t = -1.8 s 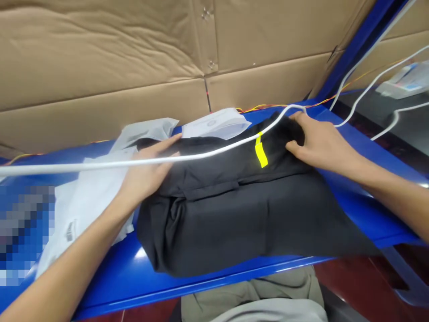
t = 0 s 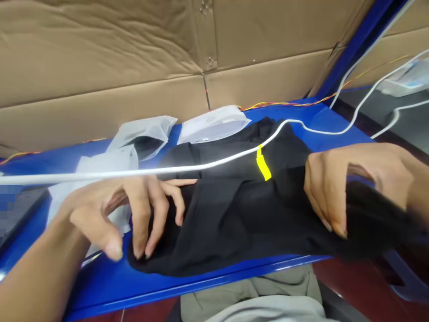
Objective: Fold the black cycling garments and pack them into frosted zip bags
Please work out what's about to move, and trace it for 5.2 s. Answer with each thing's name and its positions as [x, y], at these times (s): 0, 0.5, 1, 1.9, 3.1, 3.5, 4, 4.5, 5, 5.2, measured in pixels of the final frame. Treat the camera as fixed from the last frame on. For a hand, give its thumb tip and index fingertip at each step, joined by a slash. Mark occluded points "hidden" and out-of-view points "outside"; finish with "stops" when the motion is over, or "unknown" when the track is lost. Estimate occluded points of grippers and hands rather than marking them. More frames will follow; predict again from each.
black cycling garment: [248, 219] [246, 212] [245, 208] [247, 212] stops
black cycling garment with white logo: [146, 147] [146, 147] [146, 147] [146, 147] [146, 147] [146, 147] [146, 147] [150, 142] [155, 130] [172, 130]
frosted zip bag: [141, 138] [141, 138] [141, 138] [141, 138] [141, 138] [141, 138] [141, 138] [148, 132] [159, 126] [170, 127]
left hand: [131, 262]/[136, 259] [190, 162]/[202, 149] [176, 149]/[174, 147] [213, 216]/[239, 193] [200, 199]/[213, 194] [205, 208]/[234, 186] [175, 150]/[170, 136] [157, 148]/[138, 117] [149, 137]/[141, 128] [164, 140]/[158, 132]
right hand: [397, 237]/[338, 241] [267, 164]/[258, 162] [276, 144]/[263, 148] [262, 181]/[247, 153] [264, 213]/[265, 208] [271, 214]/[266, 205] [260, 200]/[243, 174] [260, 199]/[242, 172] stops

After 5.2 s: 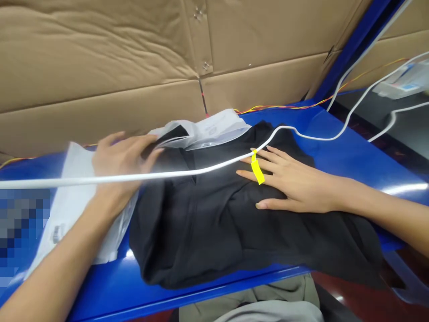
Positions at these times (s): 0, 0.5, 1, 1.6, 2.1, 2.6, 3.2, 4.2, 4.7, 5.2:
black cycling garment with white logo: [168, 138] [164, 137] [179, 136] [190, 133] [193, 135] [192, 148] [197, 147] [199, 157] [220, 175] [242, 177]
frosted zip bag: [164, 136] [163, 135] [174, 135] [184, 133] [182, 134] [177, 135] [177, 138] [183, 145] [183, 148] [173, 155]
left hand: [160, 147]/[155, 137] [159, 148]/[152, 138] [164, 155]/[164, 144] [164, 146]/[161, 143] [169, 153]/[173, 144] [173, 154]/[181, 147] [183, 165]/[185, 144] [168, 157]/[173, 161] [163, 158]/[167, 163] [166, 168]/[170, 170]
right hand: [257, 205]/[239, 176] [256, 206]/[238, 176] [256, 206]/[237, 175] [253, 199]/[232, 171] [204, 157]/[186, 152] [199, 158]/[185, 137] [205, 150]/[194, 140] [203, 163]/[194, 150] [245, 179]/[226, 184] [256, 183]/[243, 180]

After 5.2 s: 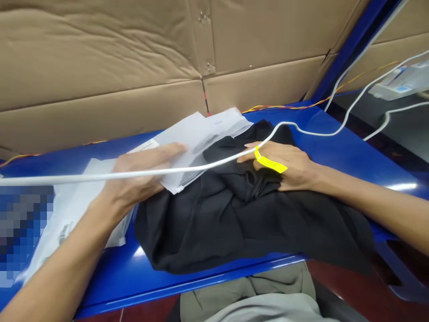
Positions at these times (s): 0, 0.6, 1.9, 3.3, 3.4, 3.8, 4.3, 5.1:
black cycling garment with white logo: [245, 167] [241, 164] [228, 177] [227, 174] [228, 174] [230, 173] [234, 165] [229, 165]
frosted zip bag: [178, 150] [148, 147] [117, 169] stops
left hand: [171, 163]/[174, 165] [154, 158]/[160, 152] [213, 204]/[223, 186] [196, 199]/[212, 170] [198, 199]/[218, 169] [202, 191]/[212, 155] [204, 170]/[192, 141] [208, 178]/[201, 162]
right hand: [257, 177]/[244, 173] [261, 175]/[250, 170] [257, 188]/[233, 176] [263, 167]/[258, 175] [263, 162]/[256, 168] [258, 179]/[249, 175] [265, 166]/[254, 165] [261, 164]/[252, 161]

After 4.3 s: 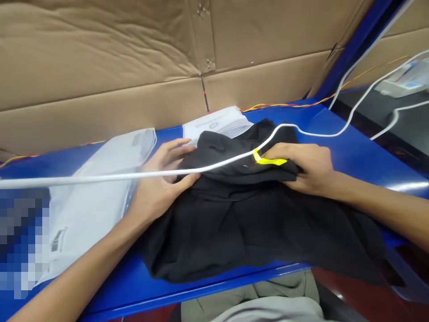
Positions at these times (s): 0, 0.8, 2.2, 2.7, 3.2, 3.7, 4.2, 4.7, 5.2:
black cycling garment with white logo: [235, 167] [230, 167] [227, 163] [229, 161] [227, 155] [243, 180] [250, 215] [250, 207] [250, 206]
left hand: [203, 173]/[191, 142] [207, 181]/[200, 164] [173, 159]/[174, 145] [174, 158]/[170, 161] [163, 147]/[158, 150] [167, 228]/[154, 226] [184, 202]/[204, 173] [201, 208]/[221, 177] [200, 206]/[222, 175]

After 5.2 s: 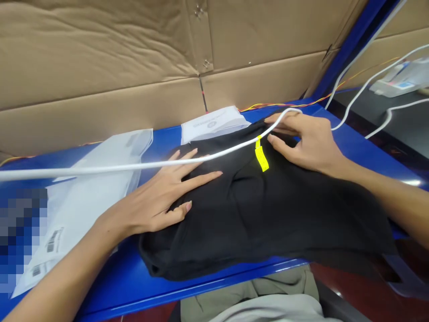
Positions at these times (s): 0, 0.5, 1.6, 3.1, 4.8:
black cycling garment with white logo: [248, 204] [243, 207] [243, 207] [243, 207] [239, 218]
left hand: [199, 205]/[220, 174] [201, 210]/[226, 182] [212, 245]/[229, 179] [206, 226]/[221, 181] [159, 250]/[150, 251]
right hand: [272, 136]/[262, 125] [266, 166]/[246, 142] [259, 209]/[236, 171] [266, 198]/[242, 177] [303, 209]/[313, 234]

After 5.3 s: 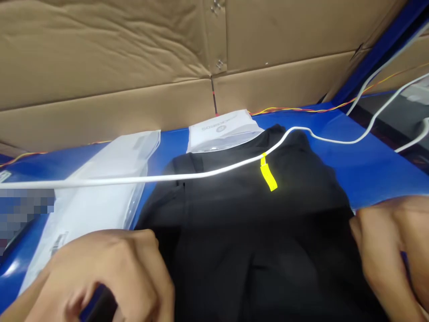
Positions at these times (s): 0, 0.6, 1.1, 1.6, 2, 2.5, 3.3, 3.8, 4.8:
black cycling garment with white logo: [252, 238] [247, 231] [243, 212] [250, 198] [255, 203] [251, 215] [231, 204] [228, 197] [228, 199]

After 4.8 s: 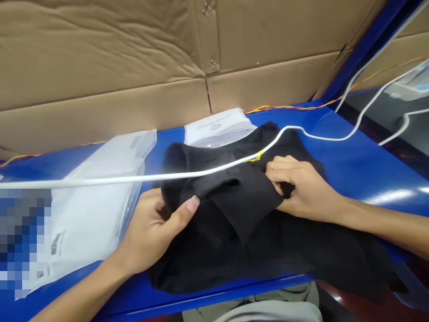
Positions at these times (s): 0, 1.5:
left hand: [200, 199]/[181, 224] [211, 231]/[230, 200]
right hand: [268, 193]/[287, 196] [263, 182]/[276, 176]

